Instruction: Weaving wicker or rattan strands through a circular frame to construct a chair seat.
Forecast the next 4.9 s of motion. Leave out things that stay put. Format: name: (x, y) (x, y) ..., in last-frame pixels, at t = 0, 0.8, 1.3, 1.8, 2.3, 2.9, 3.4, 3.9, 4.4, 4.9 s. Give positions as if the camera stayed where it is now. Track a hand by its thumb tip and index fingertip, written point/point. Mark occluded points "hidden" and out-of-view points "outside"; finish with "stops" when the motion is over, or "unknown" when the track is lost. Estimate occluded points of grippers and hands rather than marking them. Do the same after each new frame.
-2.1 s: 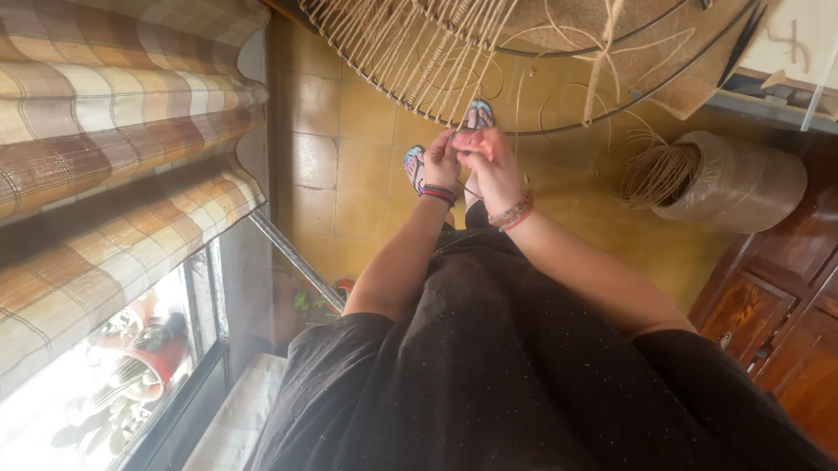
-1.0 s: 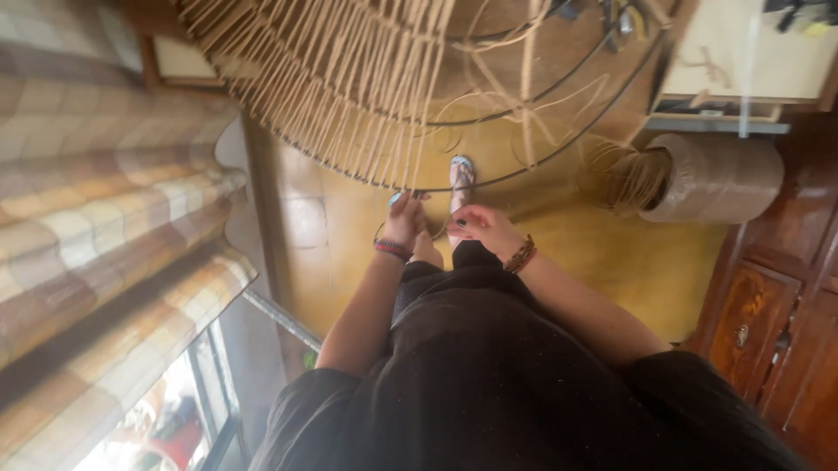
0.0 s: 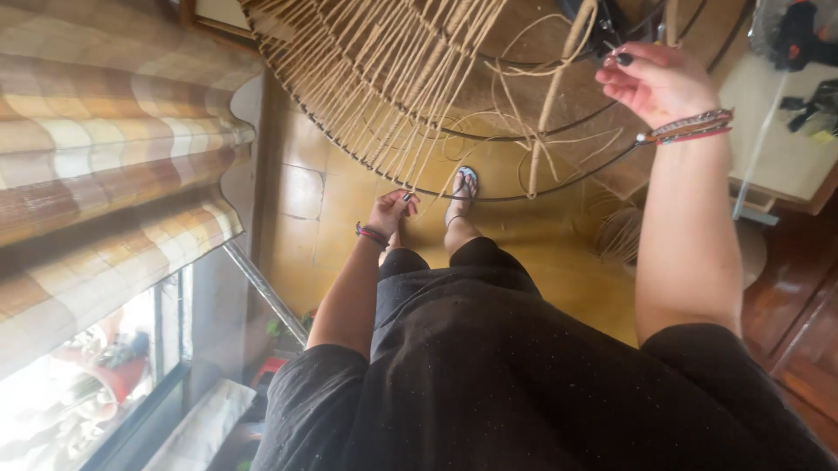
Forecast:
black binder clip: (611, 55) (394, 214) (402, 193) (415, 189) stops
long tan wicker strand: (410, 196) (424, 183) (418, 177) (436, 153) (540, 203) (593, 192) (591, 235) (572, 174) (663, 122) (594, 212)
left hand: (409, 193)/(418, 201) (415, 178)/(419, 173) (417, 173)/(424, 169) (388, 152)/(425, 152) (454, 214)/(462, 212) (567, 106)/(578, 73) (491, 126)/(497, 118) (545, 186)/(561, 177) (644, 204)/(649, 185) (468, 250)/(475, 244)
right hand: (620, 61)/(619, 47) (395, 218)/(400, 209) (402, 202)/(406, 197) (407, 210)/(412, 199) (551, 206)/(553, 195) (604, 121)/(606, 104) (593, 168)/(579, 171) (592, 164)/(580, 164) (591, 175)/(581, 181) (739, 124)/(717, 140)

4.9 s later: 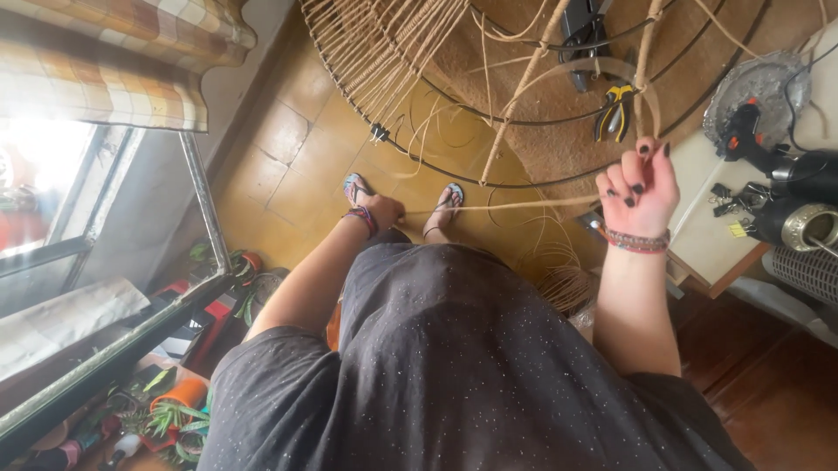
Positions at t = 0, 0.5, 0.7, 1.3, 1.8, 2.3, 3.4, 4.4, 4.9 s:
long tan wicker strand: (524, 204) (483, 193) (463, 189) (466, 203) (472, 192) (474, 194) (526, 113) (429, 201) (431, 209)
left hand: (407, 215)/(416, 215) (415, 224)/(407, 217) (422, 193)/(443, 179) (448, 170)/(467, 161) (460, 188)/(466, 189) (468, 182)/(475, 195) (483, 140)/(469, 142) (391, 217)/(379, 225) (393, 222)/(372, 206)
right hand: (655, 145)/(634, 150) (560, 151)/(538, 151) (502, 197)/(494, 205) (450, 218)/(444, 221) (458, 218)/(450, 218) (478, 214)/(460, 212) (631, 48)/(595, 38) (464, 187)/(450, 181) (510, 169)/(495, 167)

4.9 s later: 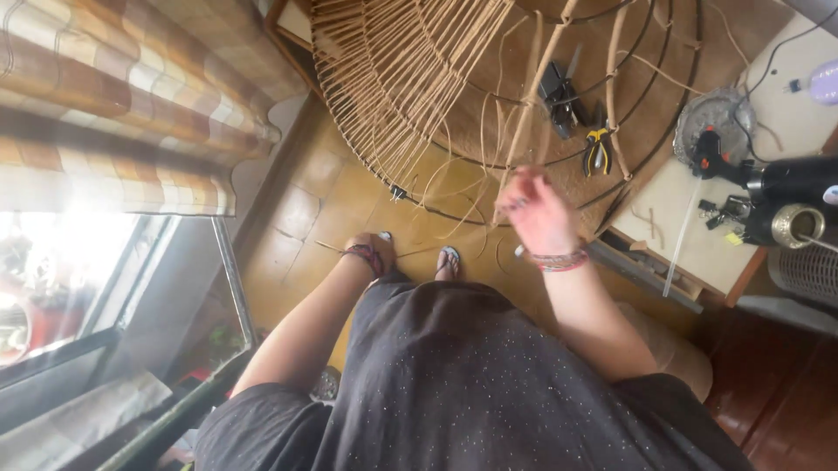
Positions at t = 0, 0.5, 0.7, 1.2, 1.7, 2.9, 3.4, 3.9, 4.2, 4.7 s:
long tan wicker strand: (452, 242) (492, 238) (486, 223) (474, 215) (465, 226) (484, 178) (523, 211) (497, 227) (487, 227) (471, 225)
left hand: (414, 264)/(394, 252) (401, 242)/(402, 239) (466, 214)/(486, 207) (458, 227)/(468, 235) (440, 235)/(444, 235) (467, 155)/(491, 126) (509, 227)/(505, 233) (475, 238)/(475, 246) (461, 246)/(450, 265) (445, 236)/(464, 228)
right hand: (520, 190)/(508, 190) (526, 186)/(509, 179) (473, 245)/(463, 249) (481, 250)/(466, 247) (487, 224)/(477, 215) (512, 213)/(507, 221) (522, 201)/(508, 196) (528, 194)/(497, 185) (473, 240)/(463, 239) (474, 235)/(464, 234)

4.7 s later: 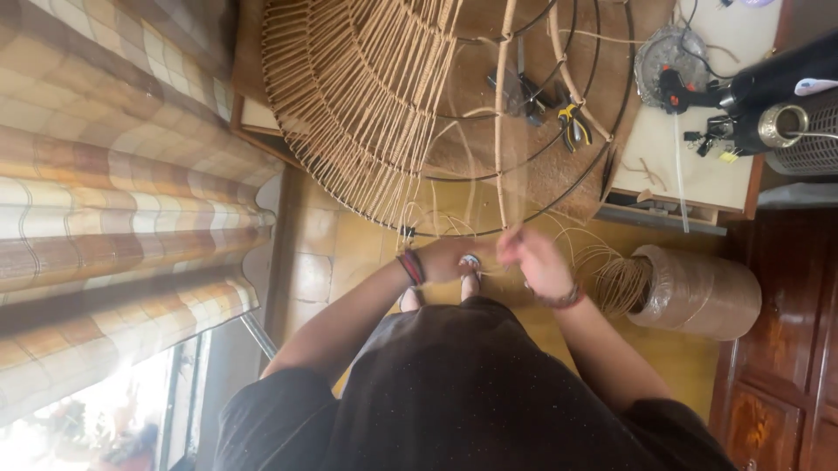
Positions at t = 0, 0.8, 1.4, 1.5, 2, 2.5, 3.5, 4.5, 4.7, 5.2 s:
long tan wicker strand: (495, 246) (473, 247) (502, 267) (485, 256) (492, 259) (509, 298) (500, 252) (491, 270) (504, 295) (501, 233)
left hand: (475, 265)/(489, 251) (472, 223)/(496, 214) (487, 278)/(503, 268) (491, 270)/(507, 250) (479, 254)/(501, 238) (488, 299)/(487, 304) (458, 265)/(472, 259) (446, 302)/(443, 299) (433, 276)/(430, 273) (433, 193)/(443, 198)
right hand: (502, 256)/(492, 257) (494, 286)/(486, 274) (527, 249)/(502, 241) (502, 281)/(495, 279) (503, 292)/(495, 295) (524, 254)/(498, 250) (534, 296)/(529, 298) (539, 200)/(522, 202) (550, 217)/(534, 227) (554, 240)/(544, 244)

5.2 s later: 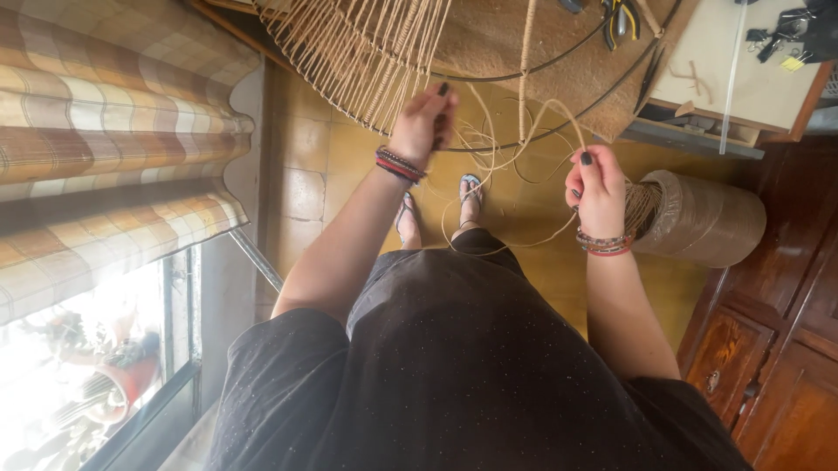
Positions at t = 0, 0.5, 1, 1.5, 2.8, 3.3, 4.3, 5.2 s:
long tan wicker strand: (524, 144) (529, 139) (526, 142) (532, 148) (494, 154) (486, 150) (492, 177) (490, 204)
left hand: (445, 91)/(456, 99) (454, 125)/(478, 113) (420, 117)/(455, 95) (439, 133)/(438, 124) (477, 166)/(473, 168) (432, 130)/(413, 95) (447, 181)/(468, 165) (482, 228)/(476, 239)
right hand: (586, 154)/(572, 159) (578, 174)/(570, 174) (570, 175)/(563, 176) (590, 175)/(589, 160) (526, 123)/(505, 136) (515, 140)/(501, 145) (511, 185)/(499, 191) (488, 218)/(485, 221)

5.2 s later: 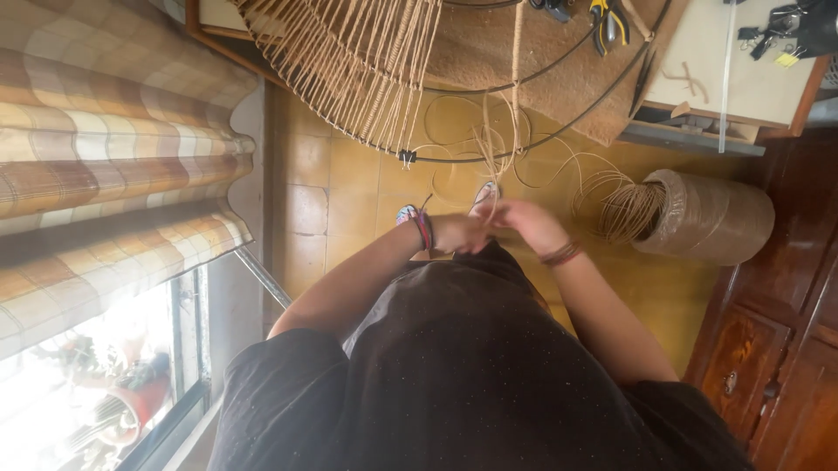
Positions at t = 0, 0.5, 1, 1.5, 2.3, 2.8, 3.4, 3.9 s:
long tan wicker strand: (492, 209) (474, 195) (472, 212) (475, 232) (478, 230) (460, 213) (477, 234) (472, 225)
left hand: (485, 233)/(479, 245) (466, 196)/(477, 196) (444, 238)/(451, 244) (469, 221)/(477, 222) (428, 255)/(450, 247) (460, 199)/(470, 196) (457, 246)/(460, 254) (447, 233)/(464, 227)
right hand: (491, 224)/(488, 226) (492, 215)/(482, 210) (500, 200)/(482, 201) (489, 221)/(478, 219) (497, 205)/(478, 211) (479, 248)/(472, 251) (495, 203)/(480, 196) (492, 213)/(484, 225)

